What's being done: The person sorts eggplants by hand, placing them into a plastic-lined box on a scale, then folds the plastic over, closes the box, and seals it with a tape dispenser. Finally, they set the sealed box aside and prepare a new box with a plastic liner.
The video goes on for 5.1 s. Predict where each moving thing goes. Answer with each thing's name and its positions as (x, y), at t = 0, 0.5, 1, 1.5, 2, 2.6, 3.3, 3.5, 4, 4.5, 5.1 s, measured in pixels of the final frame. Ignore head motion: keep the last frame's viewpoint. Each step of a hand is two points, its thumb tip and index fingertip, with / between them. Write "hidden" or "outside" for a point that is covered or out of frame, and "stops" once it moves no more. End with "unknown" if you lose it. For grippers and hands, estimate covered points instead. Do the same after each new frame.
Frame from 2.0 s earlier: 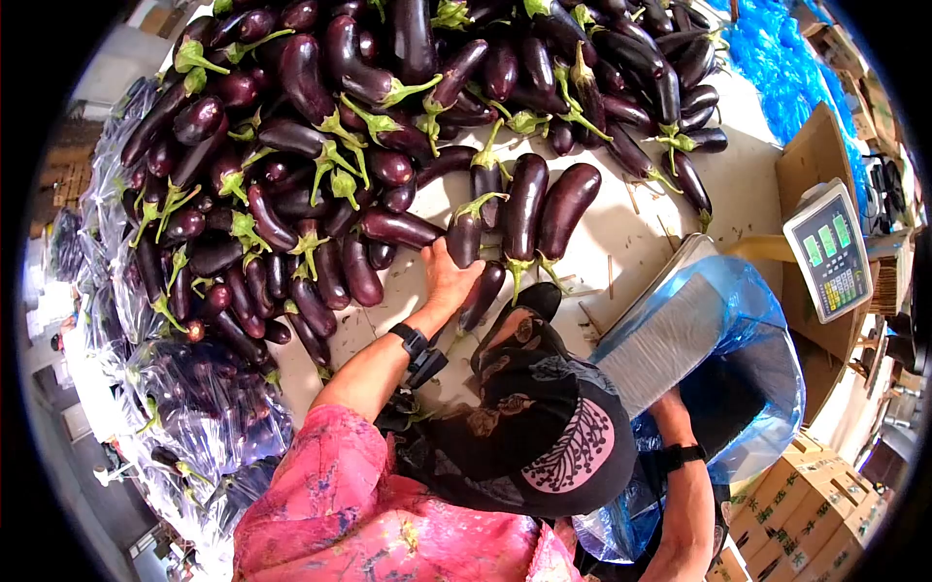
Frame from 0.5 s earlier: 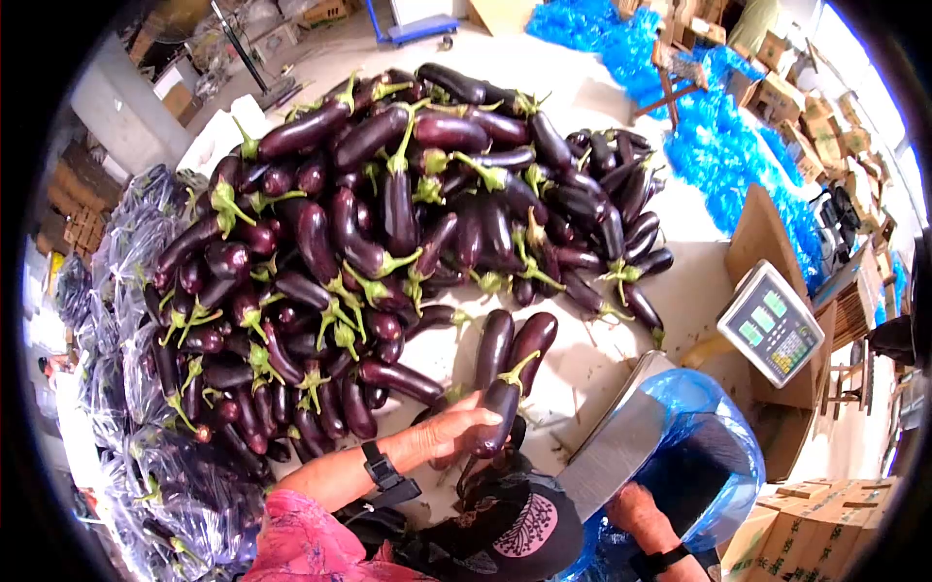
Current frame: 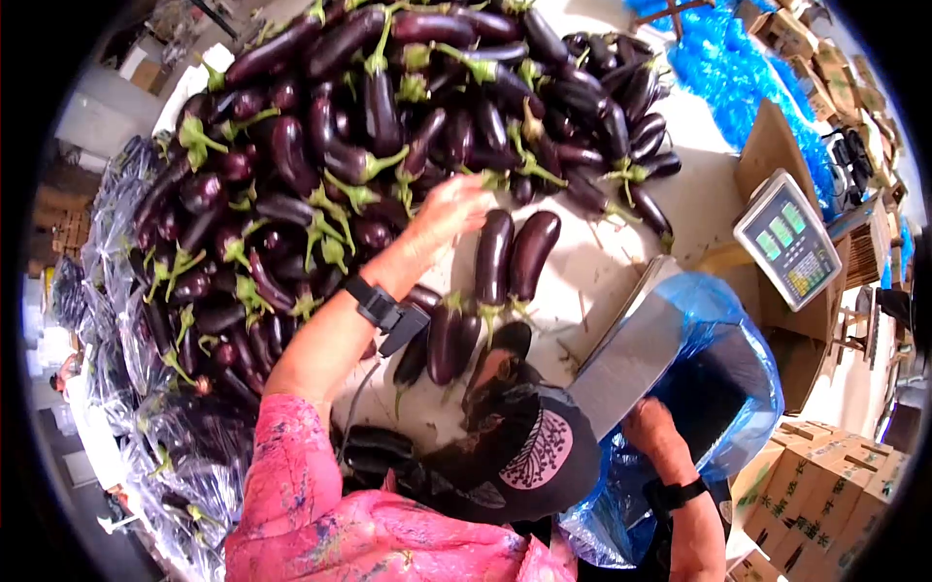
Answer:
plump purple eggplant: (453, 342) (453, 342) (455, 316) (720, 379) (674, 396) hidden hidden hidden hidden hidden hidden
long reddish-purple eggplant: (422, 300) (422, 300) (422, 300) (422, 300) (422, 300) (422, 300) (405, 282) (405, 292) (413, 309) (434, 295) (453, 292)
left hand: (483, 197)/(475, 179) (470, 310)/(450, 279) (451, 278)/(447, 244) (655, 493)/(688, 479) (420, 294)/(424, 284) (413, 300)/(404, 301) (410, 275)/(430, 289) (410, 290)/(425, 295) (418, 324)/(427, 302) (444, 299)/(436, 297) (414, 213)/(390, 185)
right hand: (623, 415)/(622, 411) (628, 420)/(624, 413) (687, 409)/(690, 395) (732, 400)/(689, 386) (677, 394)/(664, 395) unknown

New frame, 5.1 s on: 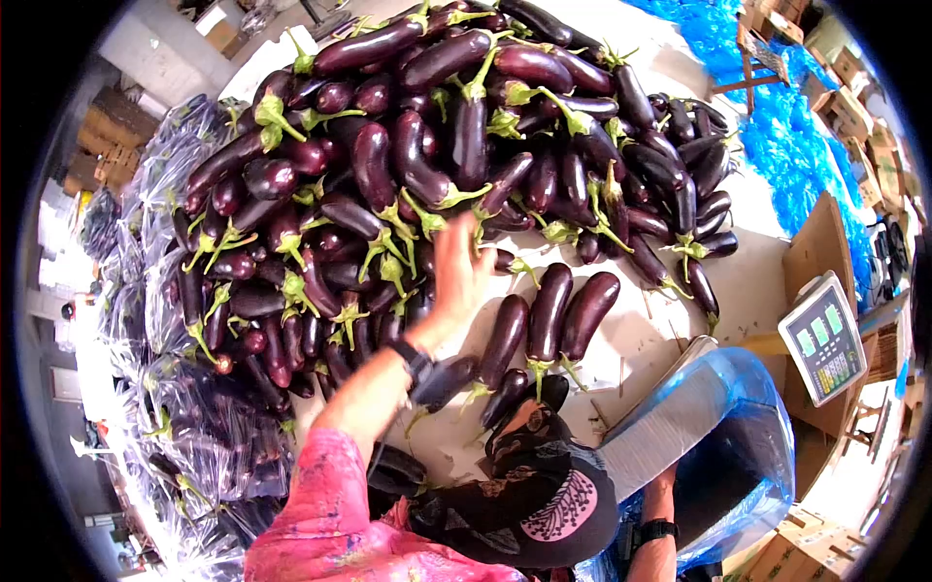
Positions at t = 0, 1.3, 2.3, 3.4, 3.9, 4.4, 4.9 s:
purple eggplant with long stem: (700, 288) (700, 288) (700, 288) (705, 299) (705, 257) (747, 443) (669, 532)
left hand: (489, 254)/(471, 221) (692, 448)/(725, 419) (498, 396)/(504, 389) (703, 299)/(710, 294) (713, 248)/(708, 237) (745, 462)/(760, 414) (711, 501)/(714, 486)

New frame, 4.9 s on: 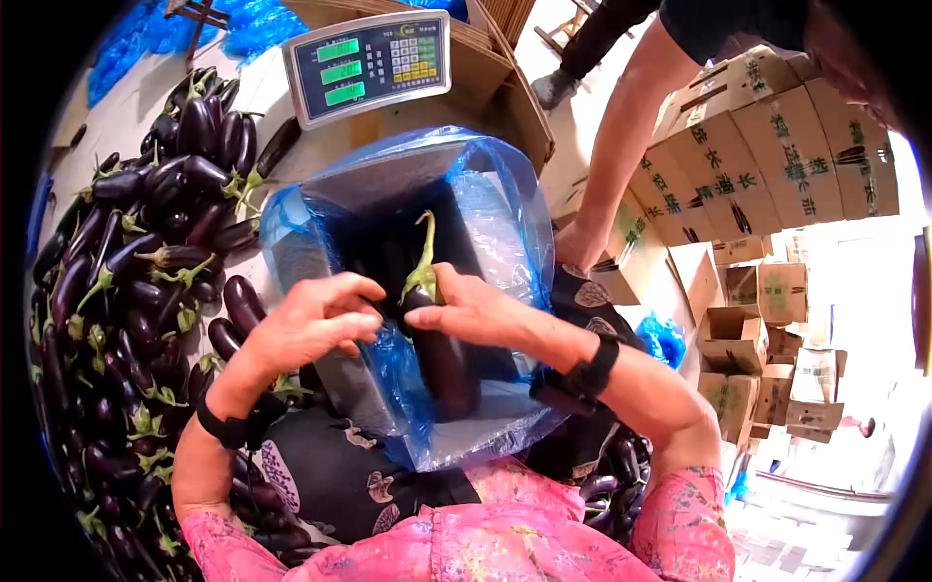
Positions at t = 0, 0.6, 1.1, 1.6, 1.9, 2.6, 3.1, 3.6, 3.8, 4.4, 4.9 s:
purple eggplant with long stem: (441, 354) (454, 309) hidden hidden hidden hidden hidden hidden hidden hidden hidden
large dark purple eggplant: (208, 173) (208, 173) (208, 173) (209, 201) (334, 219) (395, 354) (411, 332) (406, 325) (412, 336) hidden hidden
plump glossy purple eggplant: (233, 236) (233, 236) (233, 236) (233, 236) (233, 236) (233, 236) (233, 236) (239, 235) (205, 265) (384, 352) (382, 349)
left hand: (377, 323)/(384, 298) (242, 268)/(241, 260) (244, 185)/(244, 192) (213, 278)/(228, 284) (271, 318)/(280, 323) (292, 280)/(289, 262) (249, 256)/(242, 237) (233, 236)/(227, 219) (156, 269)/(173, 229) (366, 327)/(360, 274) (380, 324)/(375, 300)
right hand: (410, 312)/(436, 283) (432, 291)/(423, 277) (433, 304)/(426, 275) (384, 234)/(389, 225) (400, 226)/(403, 159) (394, 352)/(400, 302) (403, 326)/(424, 293) (399, 327)/(424, 292) (400, 328)/(424, 290) (403, 334)/(416, 296) (415, 339)/(417, 316)

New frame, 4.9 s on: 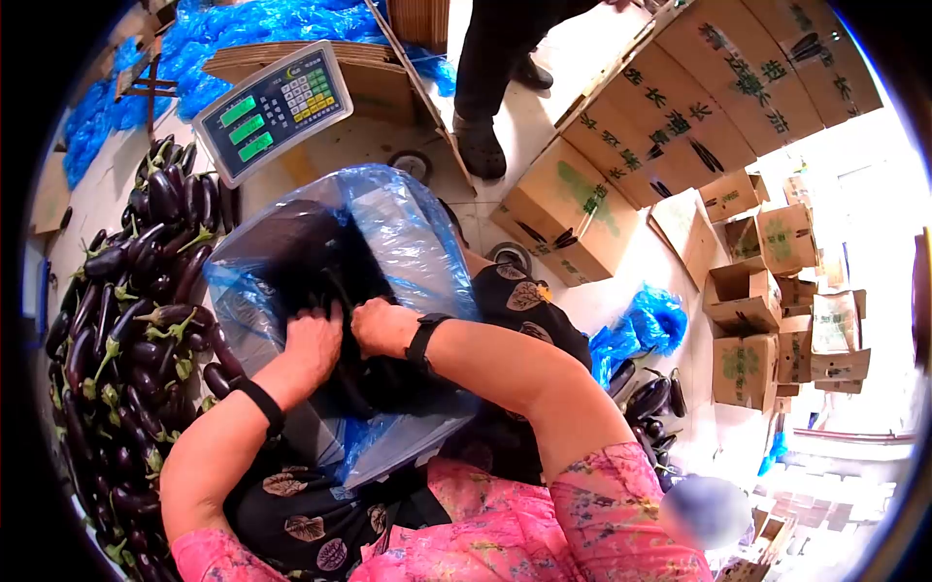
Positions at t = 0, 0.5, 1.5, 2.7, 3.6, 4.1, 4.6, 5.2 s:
thick dull purple eggplant: hidden hidden hidden (257, 474) (273, 476) (264, 491) (293, 507) (291, 502)
left hand: (332, 348)/(325, 327) (321, 348)/(328, 315) (259, 380)/(237, 327) (257, 487)/(241, 499) (236, 516)/(248, 493) (245, 540)/(244, 515) outside (306, 501)/(291, 506)
right hand: (367, 357)/(368, 335) (359, 359)/(362, 331) (370, 374)/(391, 345) (369, 385)/(349, 355) (377, 372)/(355, 348) (381, 366)/(354, 351) (384, 359)/(364, 348) (374, 367)/(357, 341)

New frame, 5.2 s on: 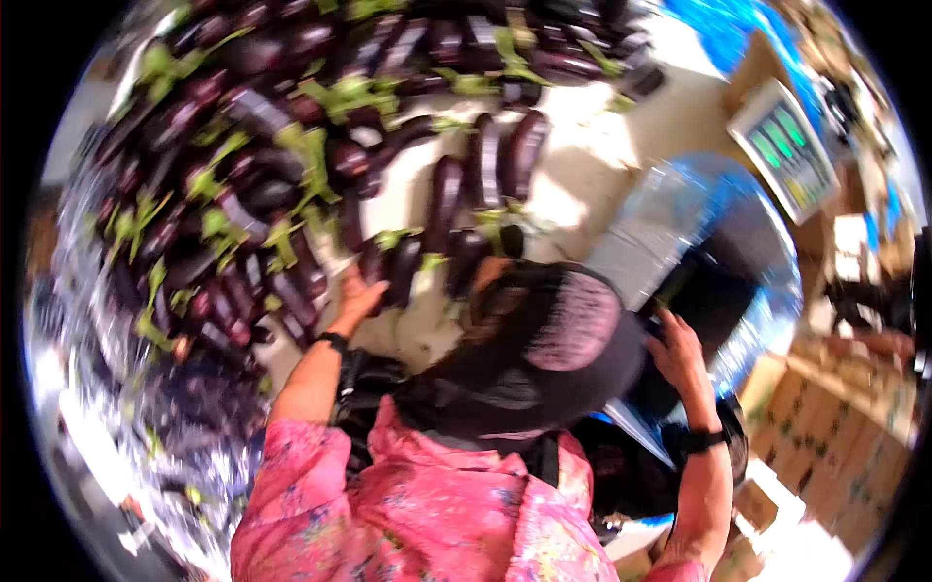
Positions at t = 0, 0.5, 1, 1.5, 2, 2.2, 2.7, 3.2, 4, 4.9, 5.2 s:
thick dull purple eggplant: (371, 269) (481, 170) (739, 324) (680, 308) (709, 226) (631, 210) (452, 188) (444, 185) (456, 189) (420, 197) (420, 197)
left hand: (383, 285)/(358, 266) (482, 230)/(485, 130) (625, 194)/(645, 163) (364, 282)/(364, 272) (549, 211)/(543, 133) (607, 222)/(665, 159) (469, 188)/(453, 161) (449, 207)/(420, 176) (512, 215)/(514, 207) (473, 268)/(474, 256) (463, 278)/(465, 270)
right hand: (648, 339)/(659, 312) (754, 274)/(705, 260) (753, 316)/(737, 285) (691, 292)/(694, 275) (709, 248)/(712, 204) (675, 204)/(646, 180) (656, 316)/(670, 319) (802, 336)/(796, 329) (806, 298)/(816, 284) (815, 282)/(810, 268) (773, 317)/(770, 298)

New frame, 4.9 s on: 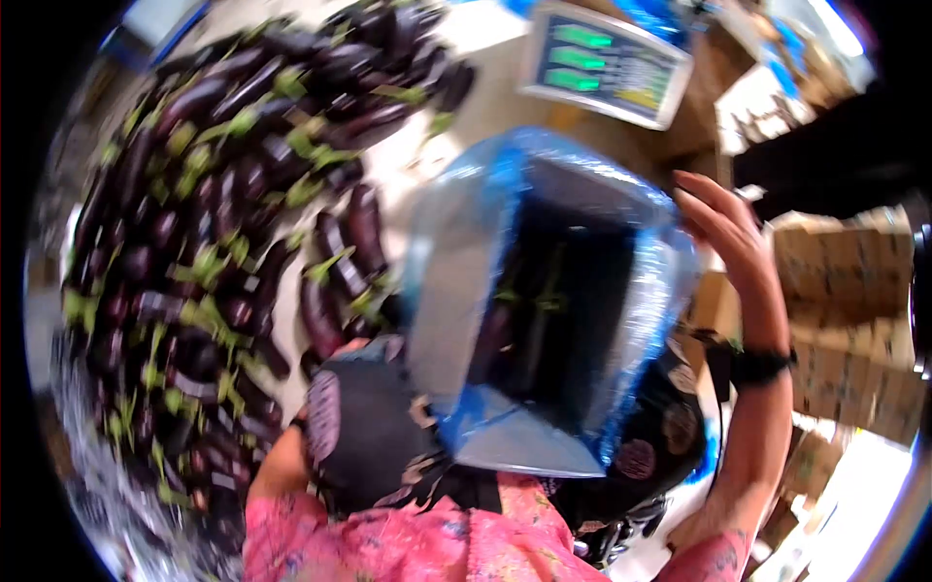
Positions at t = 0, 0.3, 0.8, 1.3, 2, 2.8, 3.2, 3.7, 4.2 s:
slender dark eggplant: (316, 384) (316, 384) (316, 384) (316, 384) (322, 381) (435, 307) (574, 302) hidden hidden
left hand: (366, 353)/(367, 341) (361, 366)/(363, 357) (328, 357)/(323, 343) (359, 367)/(334, 354) (332, 384)/(329, 385) (413, 291)/(445, 252) (570, 321)/(563, 261) (397, 163)/(413, 137) (342, 255)/(316, 249)
right hand: (683, 194)/(677, 177) (609, 289)/(610, 260) (535, 333)/(555, 311) (519, 336)/(552, 311) (529, 335)/(553, 306) (616, 279)/(628, 257) (633, 285)/(642, 263) (571, 320)/(577, 286) (532, 331)/(536, 303)

